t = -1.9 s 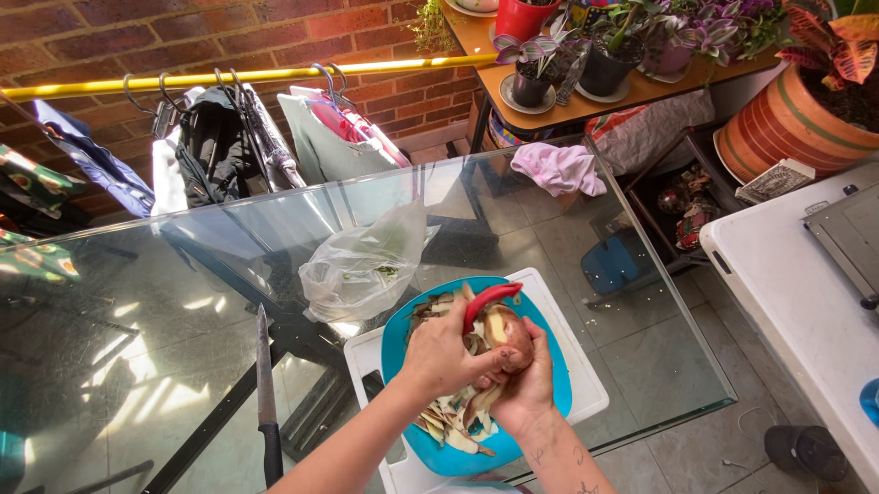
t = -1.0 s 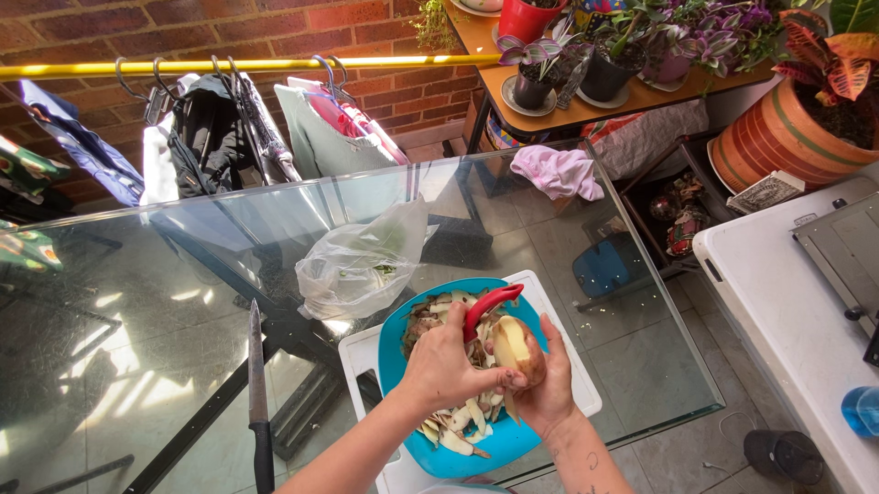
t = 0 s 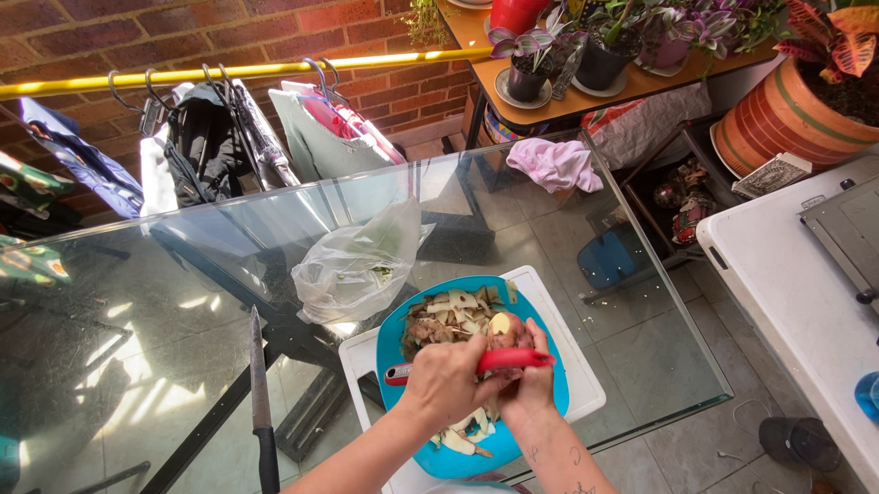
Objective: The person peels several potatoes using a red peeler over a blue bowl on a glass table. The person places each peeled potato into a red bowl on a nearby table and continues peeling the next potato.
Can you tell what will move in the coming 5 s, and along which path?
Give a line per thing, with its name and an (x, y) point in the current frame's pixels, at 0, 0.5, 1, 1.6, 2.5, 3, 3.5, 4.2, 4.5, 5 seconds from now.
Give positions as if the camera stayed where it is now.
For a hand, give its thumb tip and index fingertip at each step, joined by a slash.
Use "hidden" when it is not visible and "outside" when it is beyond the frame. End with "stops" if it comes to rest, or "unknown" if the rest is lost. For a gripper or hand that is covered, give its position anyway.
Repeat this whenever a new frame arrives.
red vegetable peeler: (486, 361) (477, 355) (462, 355) (482, 371) (459, 338) (429, 248) (429, 250) (475, 364) (440, 308) (473, 322)
potato: (505, 338) (510, 337) (522, 364) (496, 353) (530, 348) (516, 394) (511, 364) (497, 351) (506, 358) (505, 350)
left hand: (518, 384)/(481, 347) (509, 376)/(474, 347) (469, 362)/(451, 355) (509, 390)/(475, 364) (469, 363)/(455, 342) (420, 260)/(419, 257) (431, 273)/(419, 262) (492, 375)/(466, 362) (448, 320)/(442, 319) (521, 384)/(468, 342)
right hand: (535, 331)/(509, 327) (537, 325)/(515, 329) (544, 338)/(512, 350) (520, 339)/(504, 342) (514, 349)/(549, 333) (546, 382)/(528, 366) (541, 350)/(505, 344) (515, 332)/(499, 342) (528, 344)/(503, 326) (521, 331)/(503, 318)

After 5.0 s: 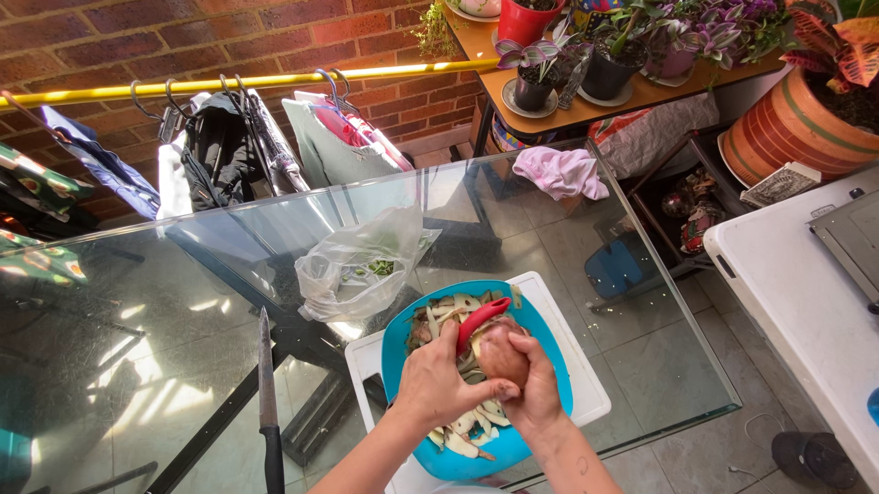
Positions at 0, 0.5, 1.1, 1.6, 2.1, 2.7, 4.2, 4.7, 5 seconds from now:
red vegetable peeler: (468, 325) (479, 351) (487, 331) (489, 334) (489, 339) (457, 324) (495, 337) (492, 369) (482, 330)
potato: (501, 354) (528, 346) (516, 356) (522, 363) (519, 364) (522, 370) (537, 368) (531, 354) (531, 370)
left hand: (514, 388)/(463, 345) (506, 373)/(482, 347) (527, 389)/(481, 348) (526, 398)/(478, 349) (523, 393)/(481, 350) (487, 348)/(462, 328) (531, 409)/(486, 351) (520, 389)/(497, 366) (520, 408)/(474, 337)
right hand: (517, 336)/(500, 322) (559, 335)/(523, 323) (548, 334)/(528, 325) (548, 351)/(527, 335) (550, 352)/(532, 342) (570, 355)/(513, 345) (570, 360)/(537, 339) (562, 347)/(523, 329) (555, 343)/(513, 343)

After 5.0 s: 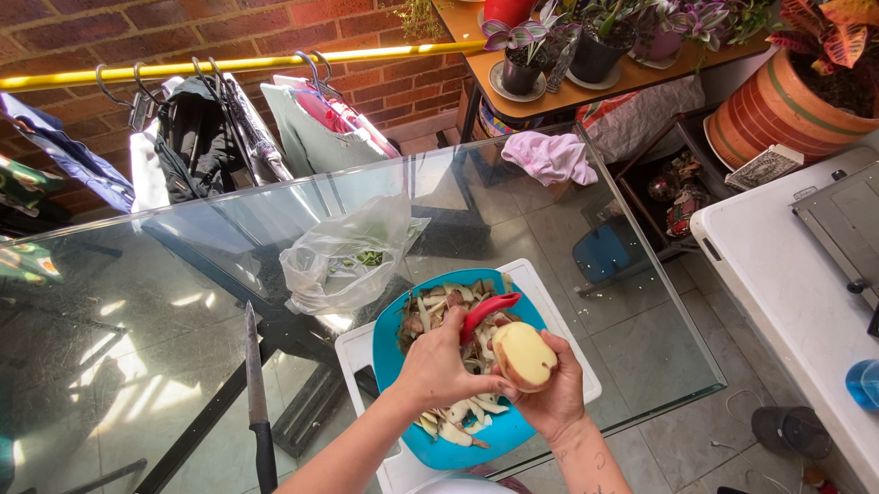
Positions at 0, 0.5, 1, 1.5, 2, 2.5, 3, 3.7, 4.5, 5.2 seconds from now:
red vegetable peeler: (474, 317) (484, 357) (498, 363) (501, 367) (475, 314) (503, 365) (502, 368) (487, 340) (483, 312) (497, 315)
left hand: (513, 394)/(466, 323) (519, 378)/(489, 348) (523, 378)/(496, 357) (529, 378)/(500, 355) (519, 372)/(483, 322) (538, 382)/(502, 350) (522, 380)/(497, 354) (522, 375)/(487, 346) (526, 383)/(480, 320) (524, 385)/(486, 324)
right hand: (547, 328)/(504, 329) (549, 328)/(507, 319) (549, 332)/(516, 323) (554, 339)/(522, 328) (562, 341)/(531, 307) (557, 324)/(540, 326) (560, 325)/(540, 324) (553, 322)/(529, 318) (555, 317)/(516, 313) (523, 342)/(513, 326)

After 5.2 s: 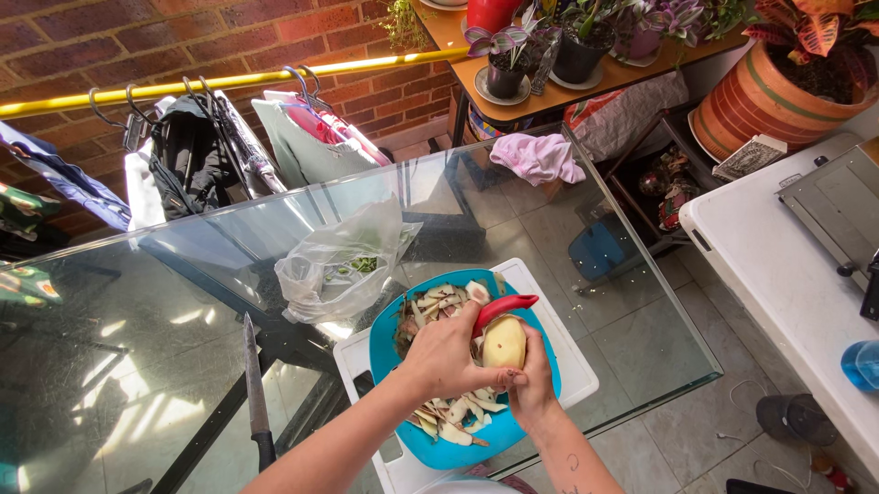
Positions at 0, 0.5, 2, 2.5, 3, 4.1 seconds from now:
red vegetable peeler: (486, 313) (483, 299) (455, 325) (474, 335) (471, 326) (445, 318)
potato: (503, 347) (508, 356) (517, 356) (509, 361) (506, 355) (502, 371)
left hand: (516, 380)/(478, 324) (519, 371)/(471, 318) (492, 375)/(458, 329) (512, 375)/(483, 344) (506, 387)/(469, 336) (471, 343)/(465, 325)
right hand: (517, 339)/(507, 325) (525, 327)/(501, 326) (534, 334)/(509, 330) (529, 334)/(498, 347) (520, 337)/(512, 334) (503, 368)/(488, 334)

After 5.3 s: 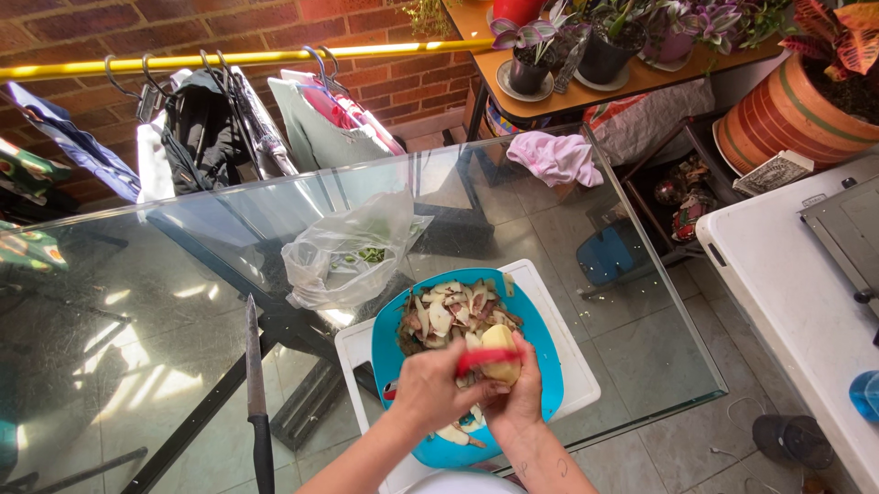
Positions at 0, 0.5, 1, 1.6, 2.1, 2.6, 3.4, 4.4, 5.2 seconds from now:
red vegetable peeler: (467, 361) (471, 319) (452, 351) outside outside outside outside outside outside
potato: (500, 354) (500, 352) (523, 412) outside outside outside outside hidden hidden
left hand: (503, 392)/(470, 357) (509, 373)/(469, 341) (497, 378)/(484, 375) unknown
right hand: (520, 337)/(494, 335) (519, 341)/(490, 338) (554, 413)/(511, 406) outside outside outside outside outside outside

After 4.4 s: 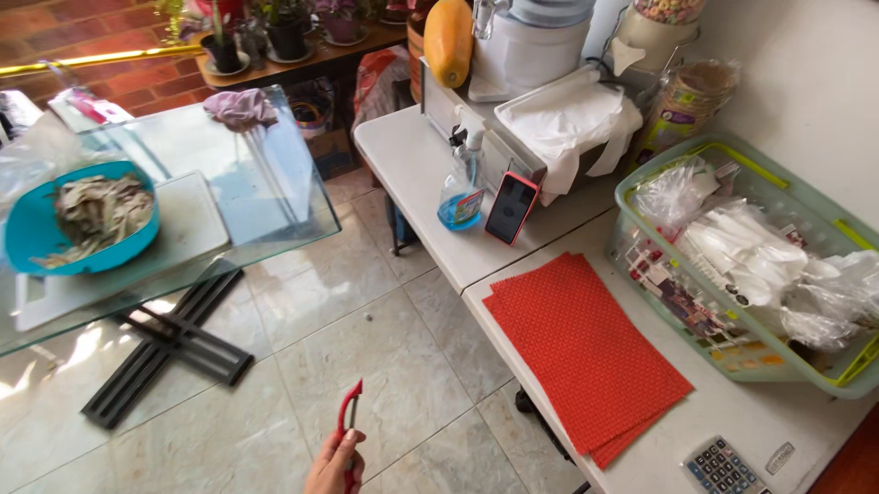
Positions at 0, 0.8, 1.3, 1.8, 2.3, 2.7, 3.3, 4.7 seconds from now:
red vegetable peeler: (347, 428) (271, 372) (229, 314) (1, 324) outside outside outside (74, 171)
potato: hidden hidden hidden hidden hidden hidden (87, 243) (126, 195)
pile of potato peels: (102, 214) (102, 214) (102, 214) (75, 211) (121, 217) (88, 223) (119, 241) (57, 208)
left hand: (350, 432)/(362, 437) (297, 354)/(300, 360) (232, 317)/(248, 321) (10, 328)/(39, 331) outside/(0, 247) outside outside/(6, 214) (83, 189)/(82, 189)
right hand: outside/(519, 457) (517, 261)/(518, 213) (326, 305)/(310, 266) (59, 204)/(58, 189) (101, 250)/(107, 239) (50, 246)/(73, 237) (91, 253)/(99, 226) (145, 176)/(125, 186)

